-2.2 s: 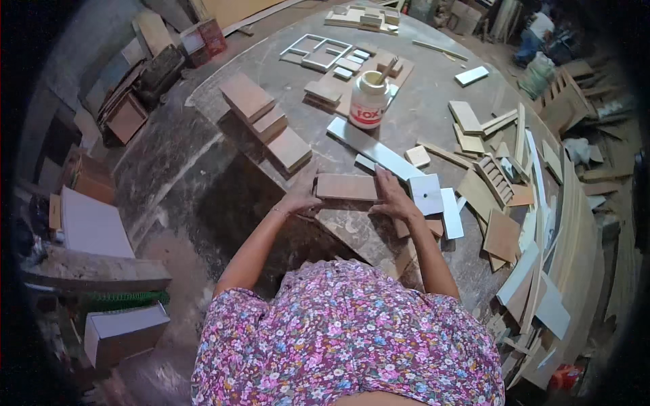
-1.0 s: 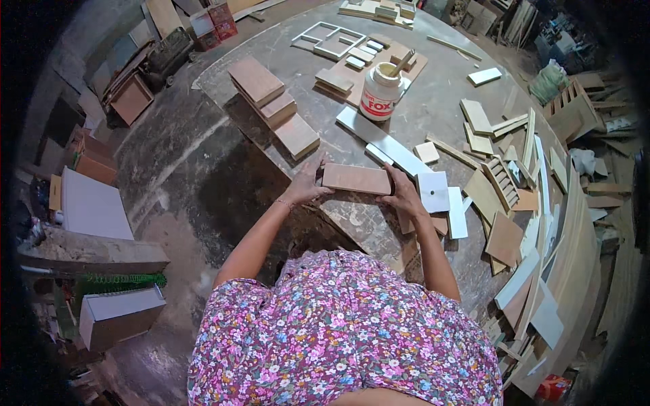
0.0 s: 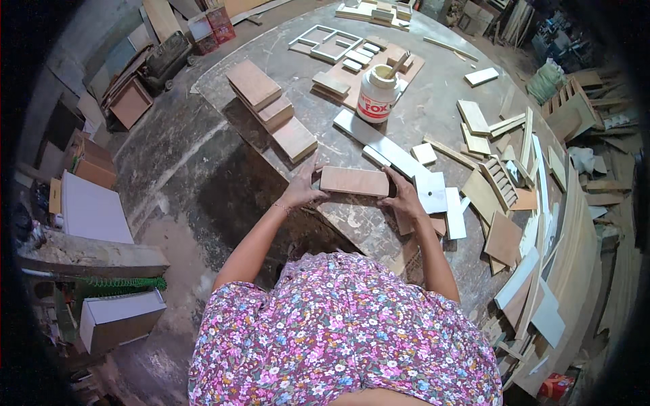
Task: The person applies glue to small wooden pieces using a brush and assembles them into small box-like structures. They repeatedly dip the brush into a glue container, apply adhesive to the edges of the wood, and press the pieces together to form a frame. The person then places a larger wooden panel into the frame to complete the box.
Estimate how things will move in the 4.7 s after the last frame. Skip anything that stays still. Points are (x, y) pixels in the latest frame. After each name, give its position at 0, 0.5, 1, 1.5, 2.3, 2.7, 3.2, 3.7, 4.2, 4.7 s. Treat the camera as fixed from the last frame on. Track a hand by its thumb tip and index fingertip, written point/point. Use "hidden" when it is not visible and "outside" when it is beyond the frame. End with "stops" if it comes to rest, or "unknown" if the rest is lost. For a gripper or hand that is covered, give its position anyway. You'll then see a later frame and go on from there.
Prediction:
left hand: (326, 198)/(316, 148) (329, 199)/(316, 150) (328, 197)/(314, 149) (337, 162)/(325, 140) unknown
right hand: (381, 205)/(387, 167) (381, 203)/(385, 167) (378, 205)/(385, 167) (375, 157)/(384, 140) unknown

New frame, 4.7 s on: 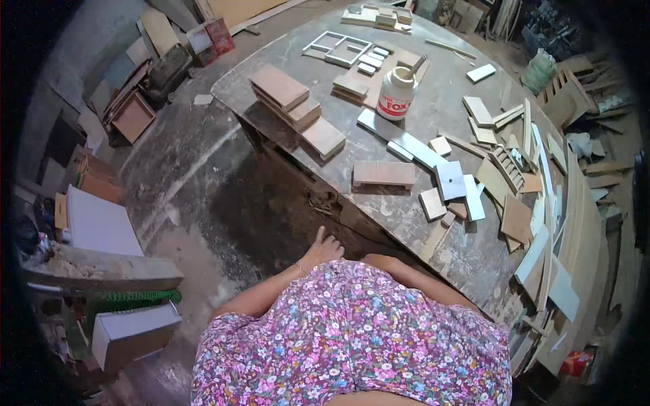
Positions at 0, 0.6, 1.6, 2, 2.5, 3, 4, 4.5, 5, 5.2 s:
left hand: (335, 255)/(340, 247) (369, 174)/(370, 167) (386, 166)/(384, 164) (382, 154)/(378, 155) (382, 161)/(382, 157) (375, 152)/(370, 155) (355, 162)/(350, 160) (354, 197)/(344, 167) (362, 198)/(343, 152) (363, 199)/(343, 151)
right hand: (359, 273)/(360, 272) (395, 176)/(394, 165) (396, 161)/(396, 150) (388, 156)/(388, 148) (388, 155)/(389, 146) (396, 150)/(392, 145) (410, 161)/(415, 153) (406, 199)/(416, 168) (404, 200)/(411, 154) (404, 199)/(411, 154)

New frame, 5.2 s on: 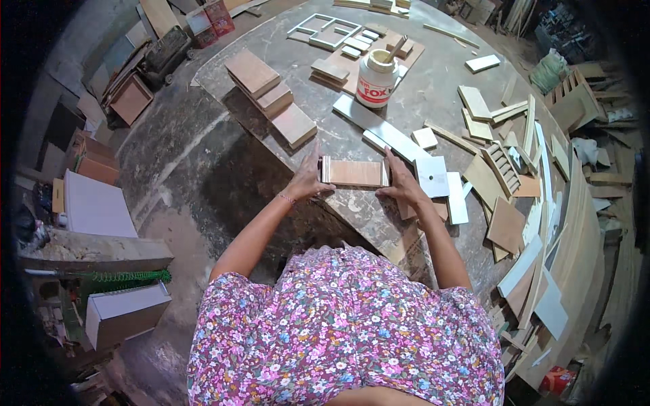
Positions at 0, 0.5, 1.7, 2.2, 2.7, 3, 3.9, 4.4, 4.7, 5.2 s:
small plywood panel assembly with end strips: (355, 173) (355, 173) (366, 149) (371, 154) (380, 158) (384, 160) (419, 167) (412, 164) (415, 171) (422, 191)
left hand: (335, 190)/(316, 140) (332, 189)/(316, 139) (376, 171)/(346, 125) (381, 170)/(343, 121) (382, 160)/(370, 125) (383, 162)/(369, 124) (415, 168)/(407, 122) (404, 153)/(410, 126) (410, 157)/(423, 134) (422, 171)/(435, 162)
right hand: (379, 194)/(390, 146) (381, 194)/(389, 148) (374, 177)/(395, 134) (389, 154)/(396, 122) (390, 159)/(399, 121) (392, 159)/(402, 123) (430, 165)/(442, 135) (426, 158)/(447, 133) (431, 167)/(456, 147) (440, 190)/(460, 173)

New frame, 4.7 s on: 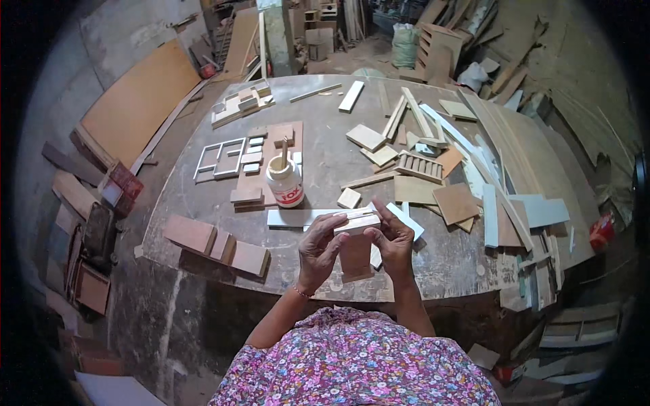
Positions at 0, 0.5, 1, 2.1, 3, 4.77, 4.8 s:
small plywood panel assembly with end strips: (355, 244) (369, 252) (393, 257) (395, 248) (368, 243) outside outside
left hand: (346, 236)/(343, 215) (360, 238)/(365, 225) (388, 243)/(391, 222) (389, 246)/(390, 222) (353, 220)/(327, 193) outside outside
right hand: (365, 231)/(371, 203) (381, 240)/(386, 218) (406, 249)/(415, 225) (406, 247)/(416, 218) (374, 245)/(382, 211) (347, 397)/(318, 389) (356, 402)/(322, 394)

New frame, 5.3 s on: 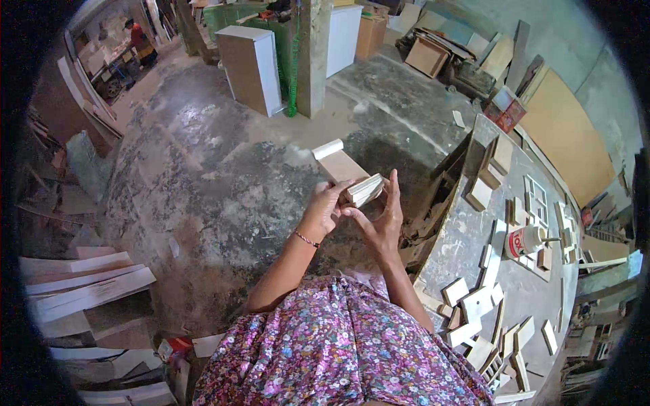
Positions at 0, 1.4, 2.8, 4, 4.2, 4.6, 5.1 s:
small plywood panel assembly with end strips: (346, 173) (336, 171) (360, 208) (362, 211) (361, 211) (362, 210) (370, 197)
left hand: (350, 180)/(352, 181) (346, 184)/(343, 178) (353, 193)/(345, 167) (353, 197)/(346, 173) (354, 199)/(347, 175) (353, 195)/(344, 168) (361, 206)/(362, 203)
right hand: (346, 211)/(396, 173) (340, 212)/(395, 173) (371, 204)/(391, 172) (371, 203)/(387, 174) (371, 204)/(386, 175) (371, 205)/(391, 177) (383, 194)/(397, 181)

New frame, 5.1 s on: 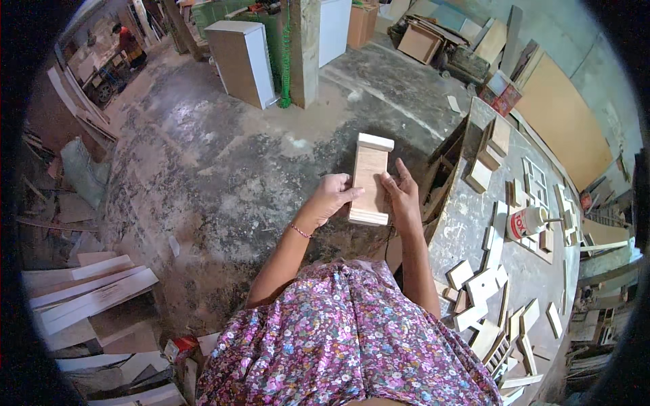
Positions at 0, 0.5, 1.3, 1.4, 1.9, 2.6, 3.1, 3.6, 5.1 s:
small plywood panel assembly with end strips: (371, 180) (376, 172) (367, 176) (367, 175) (366, 172) (371, 186) (359, 184) (358, 173) (347, 168)
left hand: (362, 188)/(363, 186) (361, 184)/(364, 190) (352, 176)/(358, 182) (352, 176)/(359, 182) (359, 181)/(357, 187) (370, 178)/(367, 173) (349, 170)/(350, 169) (353, 170)/(352, 170) (337, 165)/(343, 168)
right hand: (383, 175)/(397, 163) (384, 177)/(382, 169) (399, 170)/(375, 172) (398, 170)/(374, 172) (408, 167)/(384, 169) (375, 192)/(367, 182) (371, 187)/(366, 179) (345, 201)/(380, 165) (332, 199)/(371, 166)

